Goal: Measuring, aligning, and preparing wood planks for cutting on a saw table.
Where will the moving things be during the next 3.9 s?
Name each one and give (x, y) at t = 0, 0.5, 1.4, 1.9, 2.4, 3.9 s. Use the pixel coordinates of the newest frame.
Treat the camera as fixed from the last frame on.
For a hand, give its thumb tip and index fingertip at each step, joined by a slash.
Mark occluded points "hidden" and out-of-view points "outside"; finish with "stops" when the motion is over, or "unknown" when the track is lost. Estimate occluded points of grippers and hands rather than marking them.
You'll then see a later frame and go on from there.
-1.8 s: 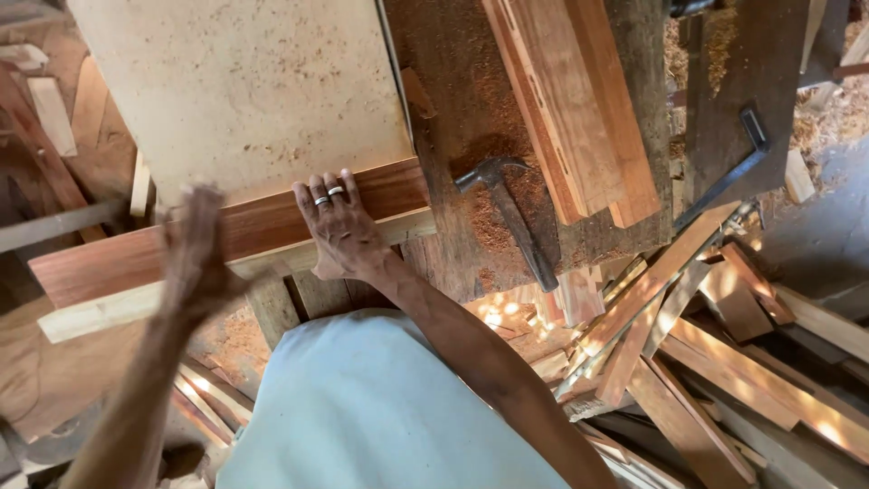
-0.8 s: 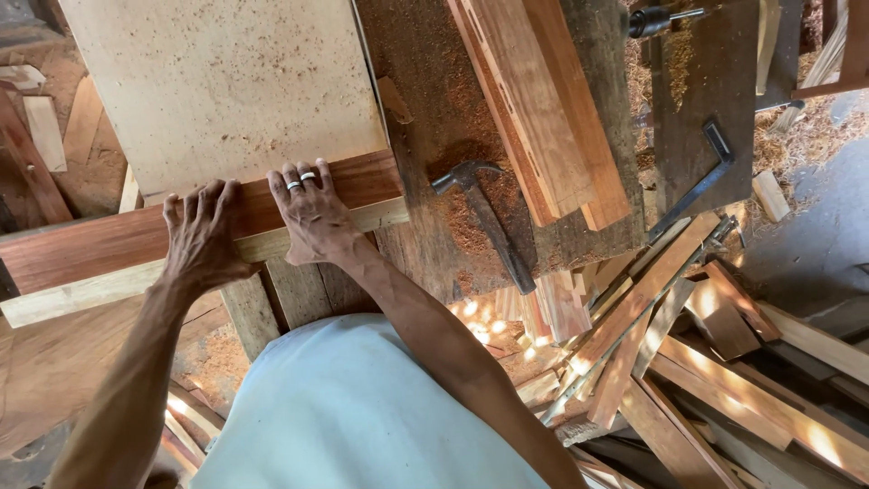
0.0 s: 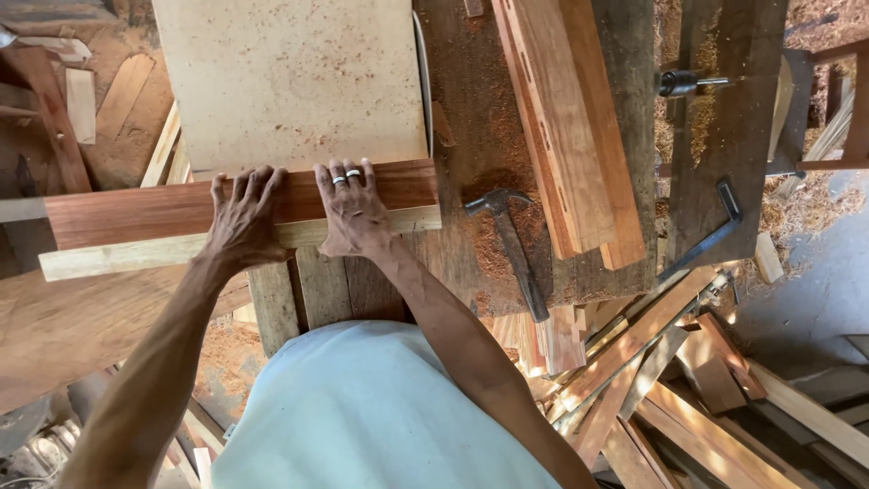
dark reddish wood plank: (242, 204) (238, 200) (230, 191) (221, 185) (221, 182) (256, 196)
pale plywood saw sled with fence: (296, 84) (297, 77) (297, 86) (291, 75) (291, 73) outside
left hand: (288, 260)/(279, 170) (289, 257)/(281, 169) (285, 251)/(280, 160) (282, 246)/(274, 152) (284, 243)/(274, 150) (323, 240)/(301, 154)
right hand: (321, 253)/(323, 164) (320, 250)/(323, 159) (317, 245)/(321, 151) (313, 237)/(317, 143) (323, 228)/(320, 142) (356, 235)/(350, 151)

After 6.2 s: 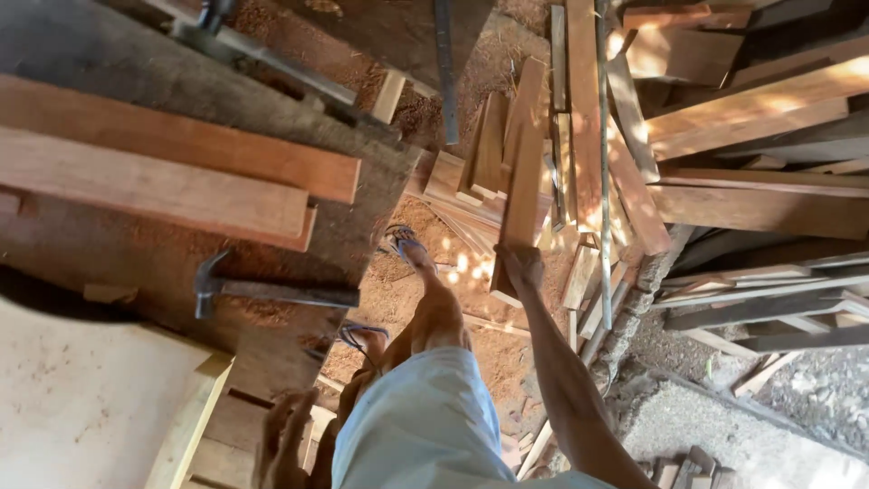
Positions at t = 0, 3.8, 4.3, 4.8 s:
orange-brown wood plank: (176, 139) (176, 139) (176, 139) (209, 109)
right hand: (493, 244)/(513, 247) (377, 175)/(375, 105) (386, 150)/(393, 98) (385, 168)/(384, 113)

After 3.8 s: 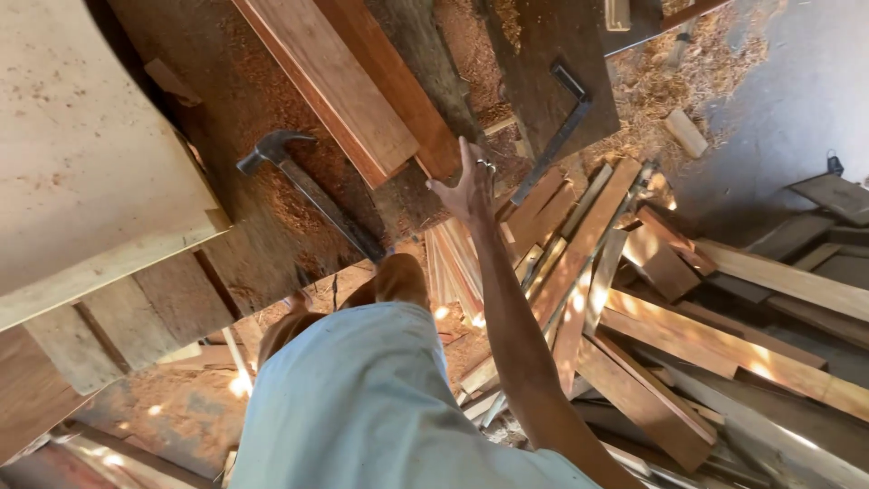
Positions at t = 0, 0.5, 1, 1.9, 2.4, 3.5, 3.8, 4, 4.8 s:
orange-brown wood plank: (380, 61) (380, 61) (358, 36) (370, 64) outside outside outside outside outside
right hand: (428, 185)/(464, 137) (449, 172)/(478, 143) (436, 185)/(466, 147) (444, 193)/(463, 190) (324, 331)/(354, 266) (78, 240)/(102, 225) outside (0, 300)/outside (56, 271)/(7, 181)

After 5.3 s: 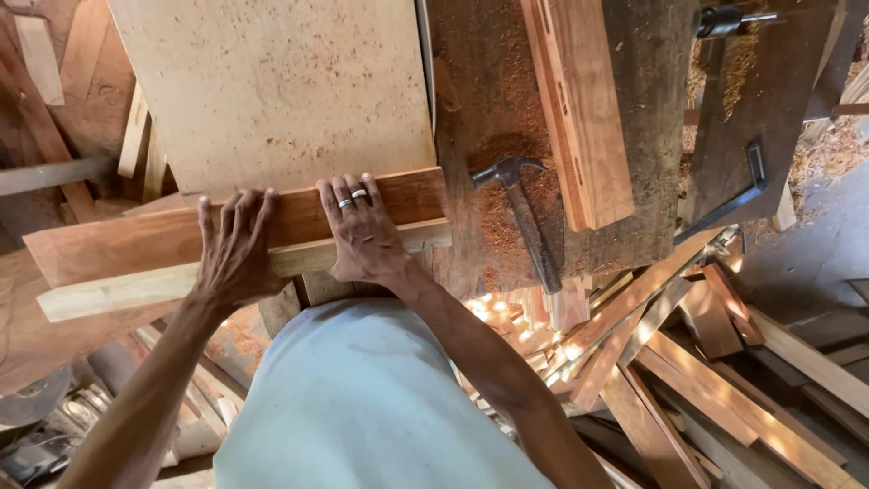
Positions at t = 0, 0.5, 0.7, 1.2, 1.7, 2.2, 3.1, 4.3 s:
pale plywood saw sled with fence: (278, 92) (282, 94) (281, 92) (279, 76) (284, 74) (281, 70) (272, 61) (271, 74)
left hand: (300, 281)/(266, 194) (281, 275)/(266, 185) (290, 275)/(263, 177) (294, 260)/(258, 185) (304, 260)/(285, 176) (301, 264)/(281, 174) (303, 268)/(285, 184) (163, 159)/(147, 160)
right hand: (341, 258)/(324, 181) (331, 211)/(324, 172) (341, 201)/(323, 166) (331, 247)/(325, 170) (332, 238)/(324, 163) (329, 261)/(324, 162) (344, 205)/(330, 172) (335, 225)/(327, 179)

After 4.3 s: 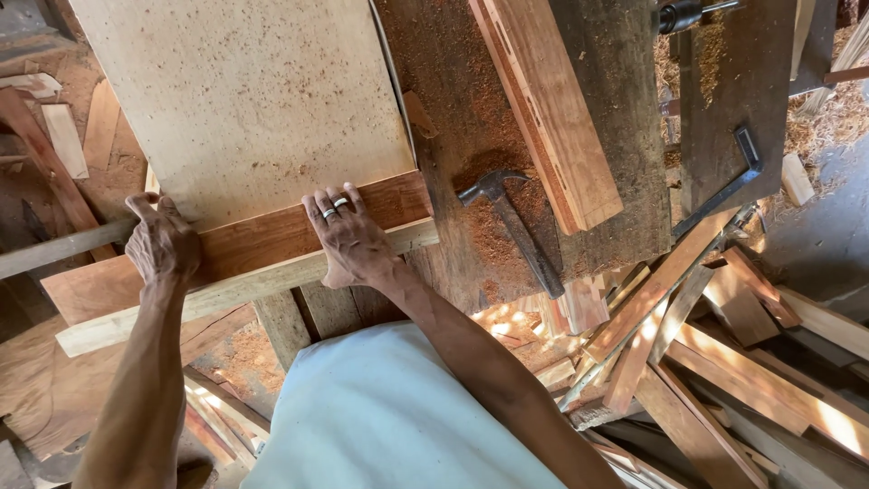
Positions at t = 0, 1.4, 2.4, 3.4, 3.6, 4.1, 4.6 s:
orange-brown wood plank: (242, 246) (232, 246) (225, 235) (215, 230) (215, 230) (208, 227) (204, 225)
left hand: (163, 195)/(150, 198) (313, 285)/(283, 203) (305, 274)/(276, 190) (303, 266)/(271, 183) (302, 264)/(270, 181) (299, 262)/(270, 179) (296, 259)/(266, 177)
right hand: (326, 242)/(312, 198) (328, 247)/(313, 191) (341, 202)/(312, 177) (336, 191)/(305, 167) (335, 211)/(309, 167) (318, 263)/(305, 162) (320, 258)/(300, 159)

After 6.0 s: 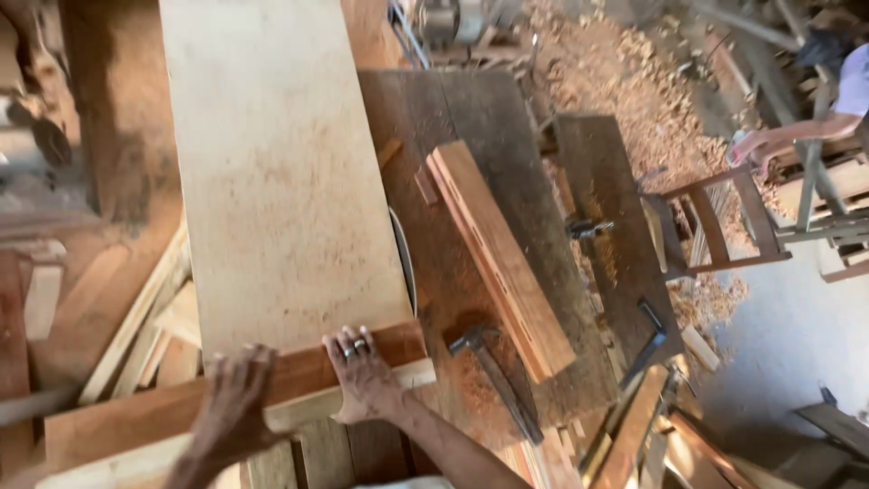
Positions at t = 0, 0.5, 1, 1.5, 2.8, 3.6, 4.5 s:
orange-brown wood plank: (238, 398) (242, 375) (245, 382) (241, 373) (185, 199) (187, 410) (259, 391)
pale plywood saw sled with fence: (282, 183) (276, 188) (267, 201) (299, 246) stops
left hand: (301, 433)/(272, 344) (315, 409)/(306, 332) (322, 414)/(301, 335) (124, 342)/(126, 374) (225, 371)/(117, 306) (247, 419)/(251, 351) (255, 444)/(226, 374)
right hand: (336, 422)/(333, 338) (341, 404)/(334, 324) (331, 416)/(334, 328) (302, 374)/(320, 319) (208, 472)/(212, 428) (286, 391)/(293, 349) (343, 369)/(319, 351)

